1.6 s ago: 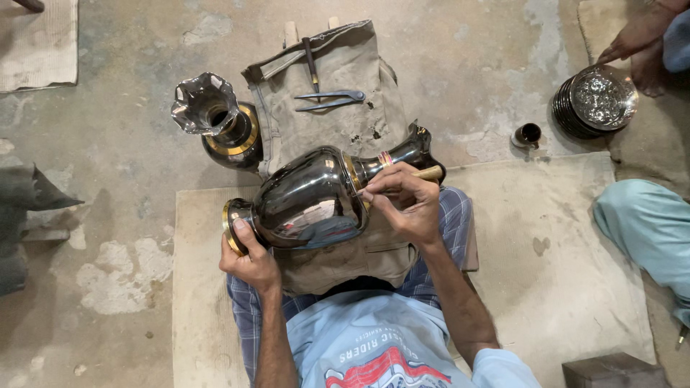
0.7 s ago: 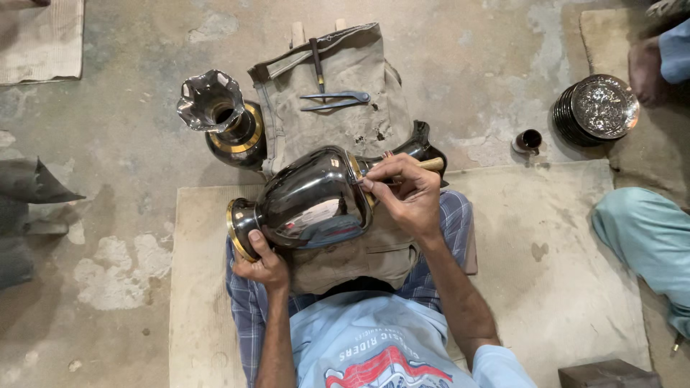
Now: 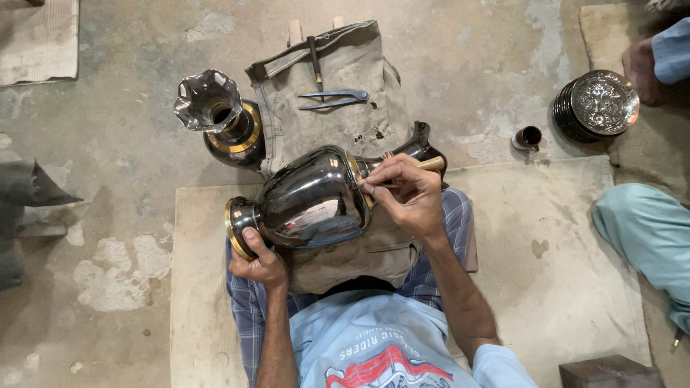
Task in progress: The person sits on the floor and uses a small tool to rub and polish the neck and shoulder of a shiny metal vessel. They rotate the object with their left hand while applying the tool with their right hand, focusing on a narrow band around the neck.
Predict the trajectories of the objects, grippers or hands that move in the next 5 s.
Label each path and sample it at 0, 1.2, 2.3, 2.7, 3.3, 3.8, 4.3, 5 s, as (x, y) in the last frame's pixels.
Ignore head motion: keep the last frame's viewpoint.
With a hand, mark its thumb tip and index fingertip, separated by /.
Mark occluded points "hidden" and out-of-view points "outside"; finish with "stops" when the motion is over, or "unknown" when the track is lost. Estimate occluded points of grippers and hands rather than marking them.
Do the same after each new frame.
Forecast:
left hand: (247, 229)/(254, 223) (244, 229)/(251, 225) (242, 225)/(251, 222) (240, 218)/(251, 219) (249, 230)/(252, 227) (243, 227)/(250, 224) (242, 225)/(250, 223) (246, 213)/(206, 209)

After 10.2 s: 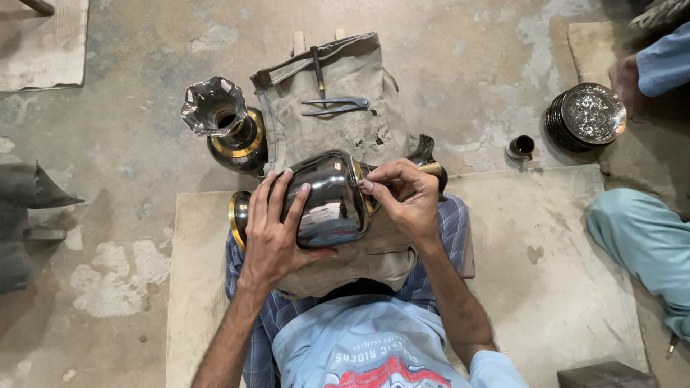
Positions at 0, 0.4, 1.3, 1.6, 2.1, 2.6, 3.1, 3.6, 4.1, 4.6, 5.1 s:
right hand: (370, 183)/(370, 177) (370, 188)/(372, 181) (373, 197)/(373, 190) (370, 194)/(372, 188) (372, 203)/(373, 197) (372, 202)/(375, 196) (372, 184)/(372, 177) (371, 186)/(372, 178) (374, 196)/(374, 191) stops

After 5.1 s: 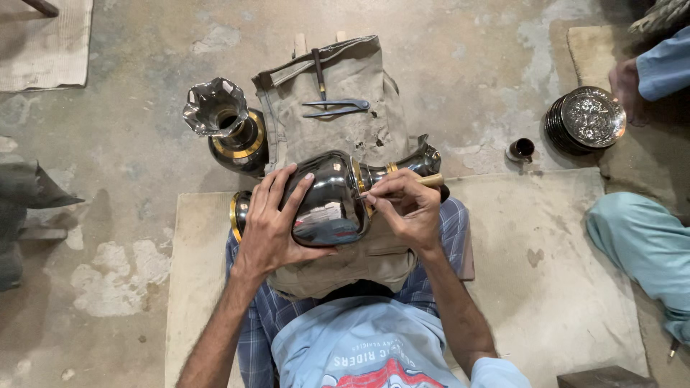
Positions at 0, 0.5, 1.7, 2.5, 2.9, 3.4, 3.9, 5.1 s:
right hand: (372, 197)/(374, 191) (372, 198)/(374, 191) (372, 196)/(373, 190) (373, 201)/(375, 195) (373, 202)/(375, 196) (376, 208)/(376, 202) (376, 208)/(376, 204) (372, 183)/(372, 176)

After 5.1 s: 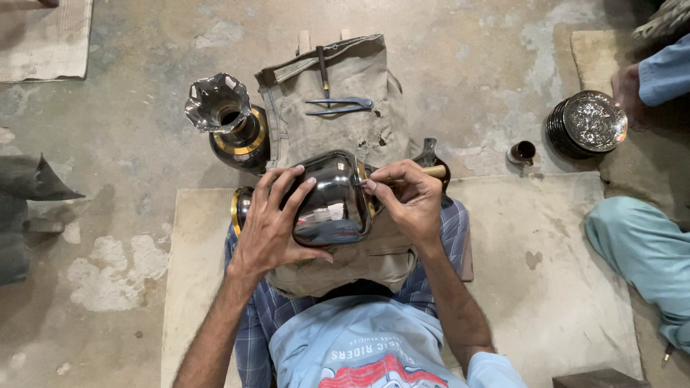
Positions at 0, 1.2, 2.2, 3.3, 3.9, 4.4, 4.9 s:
small wooden-handled hand tool: (404, 178) (407, 183) (408, 192) (406, 183) (406, 181) (407, 183) (409, 192)
left hand: (331, 261)/(312, 179) (333, 252)/(309, 171) (332, 252)/(309, 167) (328, 247)/(310, 167) (330, 256)/(315, 175) stops
right hand: (374, 182)/(374, 176) (375, 195)/(377, 189) (376, 203)/(378, 198) (375, 191)/(377, 185) (374, 187)/(374, 180) (375, 191)/(377, 186) (376, 202)/(379, 198)

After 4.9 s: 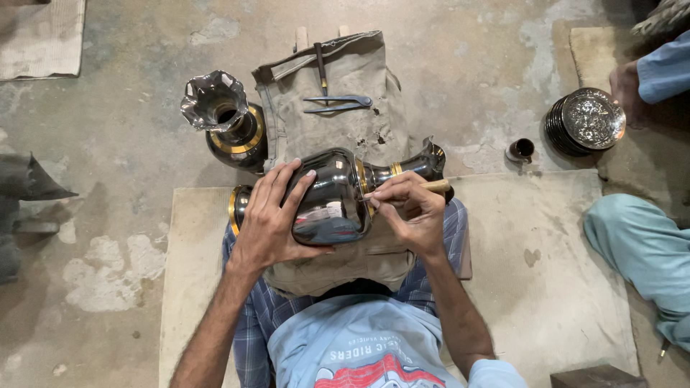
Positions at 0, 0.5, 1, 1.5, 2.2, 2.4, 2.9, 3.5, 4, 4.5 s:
small wooden-handled hand tool: (408, 191) (409, 198) (408, 196) (407, 195) (407, 202) (407, 194) (406, 177) (406, 181) (405, 183) (406, 189)
right hand: (375, 201)/(378, 196) (378, 208)/(380, 204) (376, 207)/(378, 202) (376, 204)/(379, 202) (379, 213)/(380, 210) (376, 201)/(378, 198) (373, 183)/(374, 176) (372, 189)/(374, 182) (373, 192)/(376, 186) (374, 199)/(377, 195)

